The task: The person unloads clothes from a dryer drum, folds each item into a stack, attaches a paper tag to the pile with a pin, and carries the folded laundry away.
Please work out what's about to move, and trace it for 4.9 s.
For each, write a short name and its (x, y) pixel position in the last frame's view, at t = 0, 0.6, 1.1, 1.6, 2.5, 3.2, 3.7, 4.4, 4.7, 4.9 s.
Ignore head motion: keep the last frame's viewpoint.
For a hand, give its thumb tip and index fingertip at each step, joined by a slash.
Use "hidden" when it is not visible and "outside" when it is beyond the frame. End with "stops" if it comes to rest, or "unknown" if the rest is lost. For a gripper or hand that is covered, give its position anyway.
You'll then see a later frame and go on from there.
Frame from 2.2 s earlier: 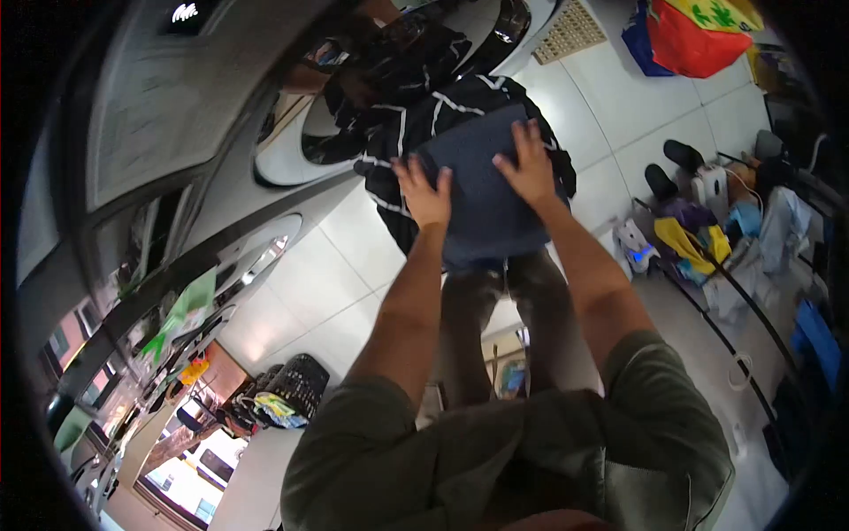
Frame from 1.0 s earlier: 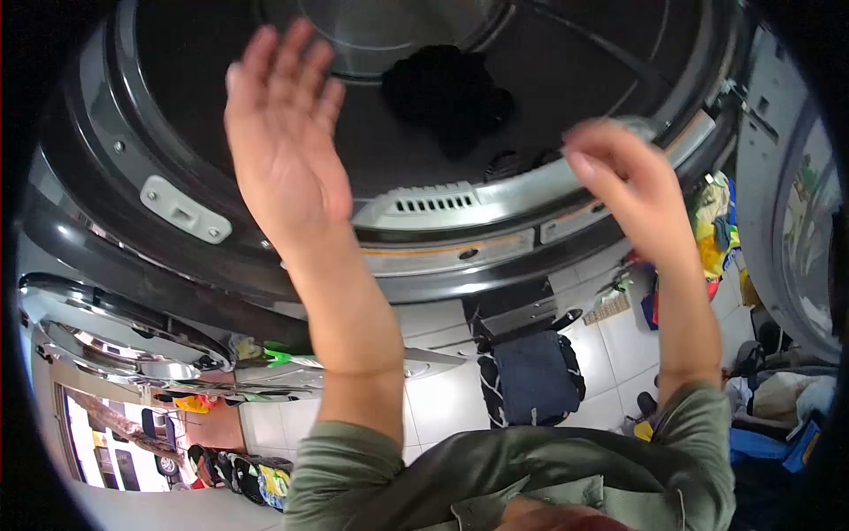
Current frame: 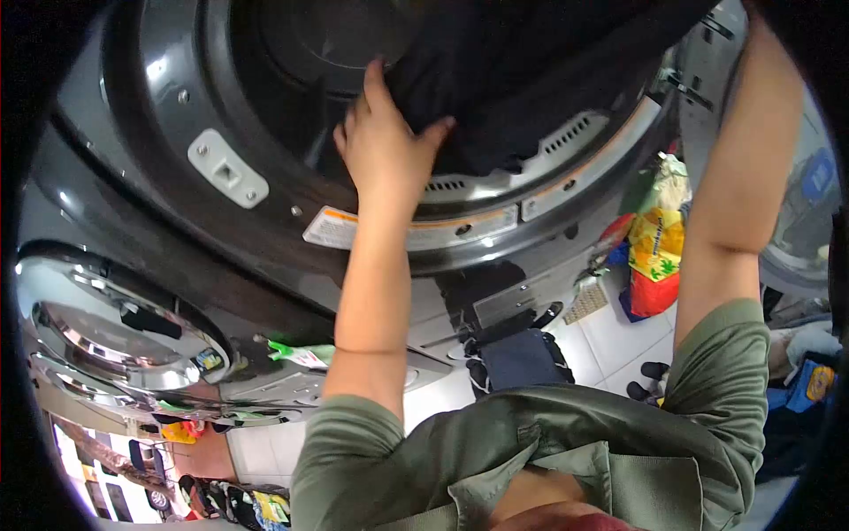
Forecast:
black garment with small white label: (531, 73) (653, 359) (625, 394) (513, 385) (518, 389) stops
black shorts: hidden hidden hidden hidden hidden hidden (665, 217) (593, 416) (553, 402) (545, 391)
left hand: (438, 119)/(379, 67) (492, 327)/(489, 305) (616, 406)/(606, 377) (453, 364)/(456, 350) (472, 391)/(456, 392) (445, 446)/(436, 442) (568, 367)/(495, 322) (603, 357)/(607, 328) (535, 399)/(542, 368) (448, 398)/(443, 374)

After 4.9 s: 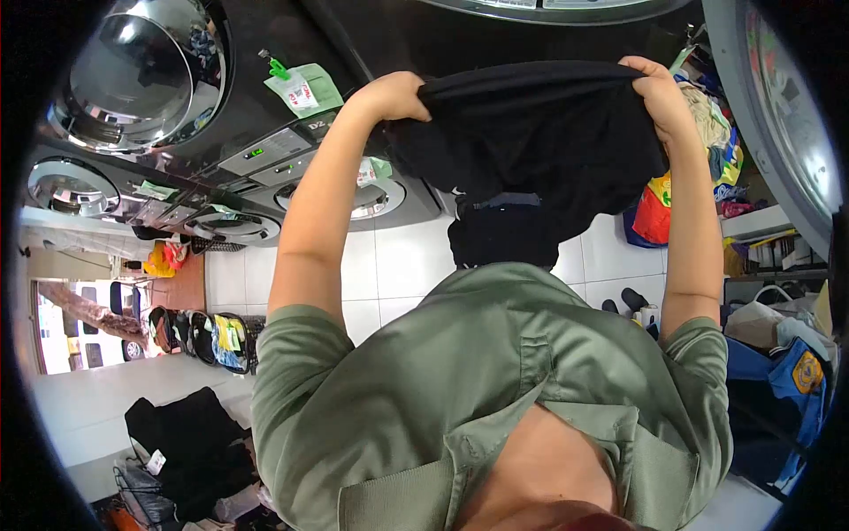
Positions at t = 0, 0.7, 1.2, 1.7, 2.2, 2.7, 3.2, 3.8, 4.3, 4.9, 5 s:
black shorts: (531, 135) (340, 219) (346, 314) (328, 290) (304, 292) (294, 276) (299, 296) (428, 332) (339, 308) (398, 274) (385, 250)
left hand: (425, 121)/(428, 104) (224, 165)/(248, 145) (296, 353)/(245, 334) (281, 366)/(271, 347) (246, 396)/(241, 390) (302, 374)/(296, 359) (273, 426)/(273, 424) (390, 414)/(387, 410) (294, 448)/(289, 438) (276, 337)/(290, 328) (257, 311)/(274, 304)
right hand: (630, 90)/(610, 71) (424, 183)/(387, 223) (289, 344)/(285, 332) (261, 350)/(255, 349) (249, 232)/(245, 237) (198, 278)/(204, 280) (209, 203)/(216, 213) (397, 227)/(392, 226) (315, 118)/(312, 145) (461, 162)/(455, 164) (470, 147)/(470, 148)

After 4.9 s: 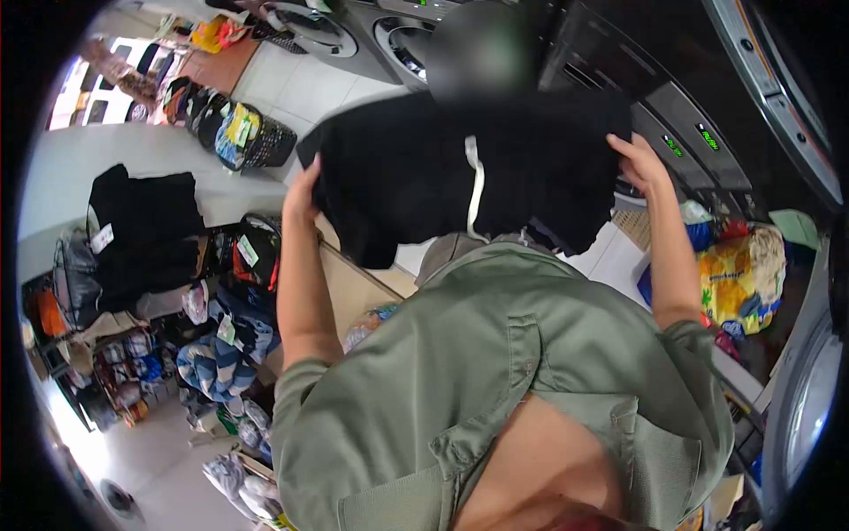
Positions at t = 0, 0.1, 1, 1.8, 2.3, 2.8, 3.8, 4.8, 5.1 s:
black shorts: (464, 166) (466, 137) (582, 184) (557, 201) stops
pair of black and white striped socks: hidden hidden hidden hidden hidden hidden (750, 52) (681, 190) (669, 223)
left hand: (310, 155)/(329, 153) (308, 117)/(329, 119) (622, 177)/(634, 164) (530, 206)/(535, 195) unknown
right hand: (620, 130)/(608, 125) (634, 126)/(629, 125) (648, 199)/(670, 162) (603, 262)/(608, 251) unknown

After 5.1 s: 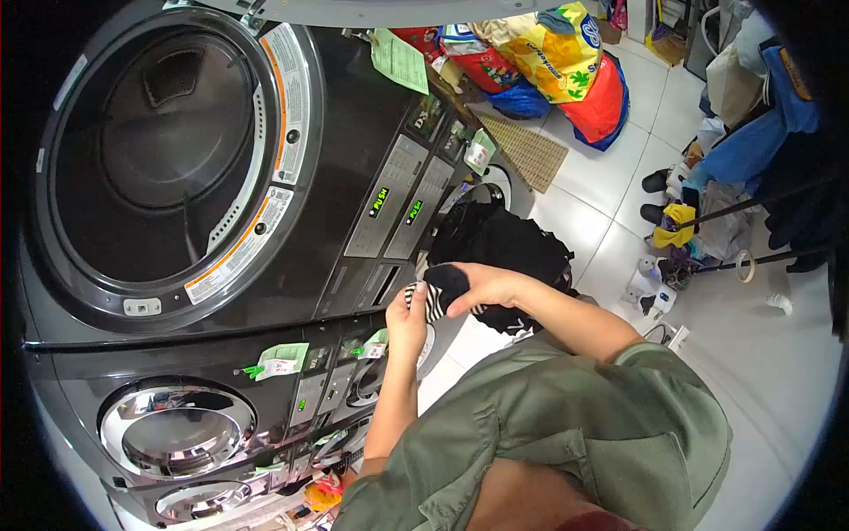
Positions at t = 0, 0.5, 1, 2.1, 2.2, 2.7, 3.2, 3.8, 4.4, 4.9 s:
pair of black and white striped socks: (436, 292) (444, 269) (467, 259) (448, 281) (455, 286) (436, 295) (440, 301) (431, 281) (449, 270) (438, 290)
left hand: (418, 284)/(426, 289) (413, 287)/(410, 284) (454, 248)/(447, 248) (434, 275)/(446, 275) (429, 275)/(443, 276) (398, 291)/(416, 291) (391, 289)/(407, 288) (400, 293)/(406, 303) (435, 286)/(434, 282) (406, 289)/(415, 285)
right hand: (445, 308)/(429, 280) (463, 239)/(458, 242) (479, 245)/(476, 237) (463, 282)/(451, 271) (465, 271)/(453, 266) (451, 292)/(425, 265) (461, 284)/(441, 274) (454, 246)/(447, 240) (445, 282)/(439, 283) (444, 265)/(437, 272)

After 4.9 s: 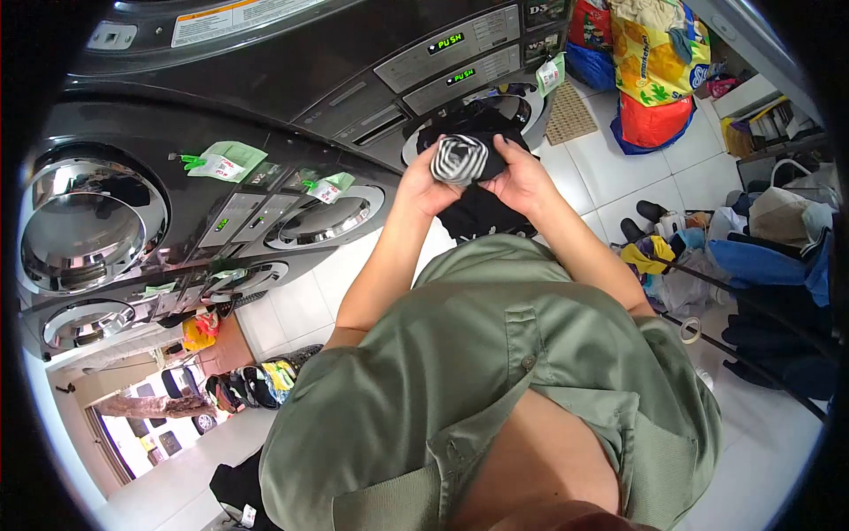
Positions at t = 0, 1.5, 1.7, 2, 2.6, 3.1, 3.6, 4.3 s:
pair of black and white striped socks: (466, 158) hidden hidden (463, 227) hidden hidden hidden hidden
green paper tag: hidden hidden (577, 29) (500, 195) (490, 188) (491, 189) (490, 189) (486, 195)
small metal clip: hidden hidden hidden (504, 162) (471, 188) (470, 191) (470, 192) hidden

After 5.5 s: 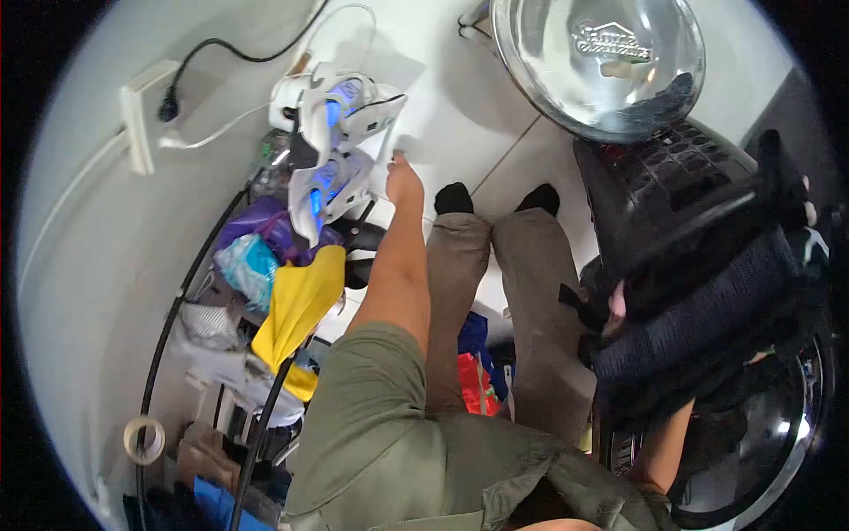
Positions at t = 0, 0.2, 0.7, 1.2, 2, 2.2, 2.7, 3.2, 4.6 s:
black shorts: (716, 372) (716, 372) (716, 372) (716, 372) (716, 372) (716, 372) (716, 372) (738, 347) hidden
green paper tag: hidden hidden (743, 391) (743, 391) (729, 403) (729, 400) (734, 408) (713, 373) hidden
small metal clip: hidden (405, 146) (703, 443) (755, 467) (789, 398) (790, 391) (783, 386) (766, 349) hidden
left hand: (403, 168)/(397, 161) (408, 157)/(404, 155) (687, 454)/(705, 437) (748, 474)/(755, 463) (772, 388)/(778, 380) (774, 381)/(777, 377) (775, 386)/(789, 382) (768, 281)/(762, 226) unknown
right hand: (742, 345)/(769, 340) (740, 331)/(768, 330) (747, 449)/(773, 439) (758, 473)/(761, 459) (791, 403)/(792, 391) (793, 392)/(797, 383) (788, 385)/(789, 378) (728, 416)/(724, 412) unknown

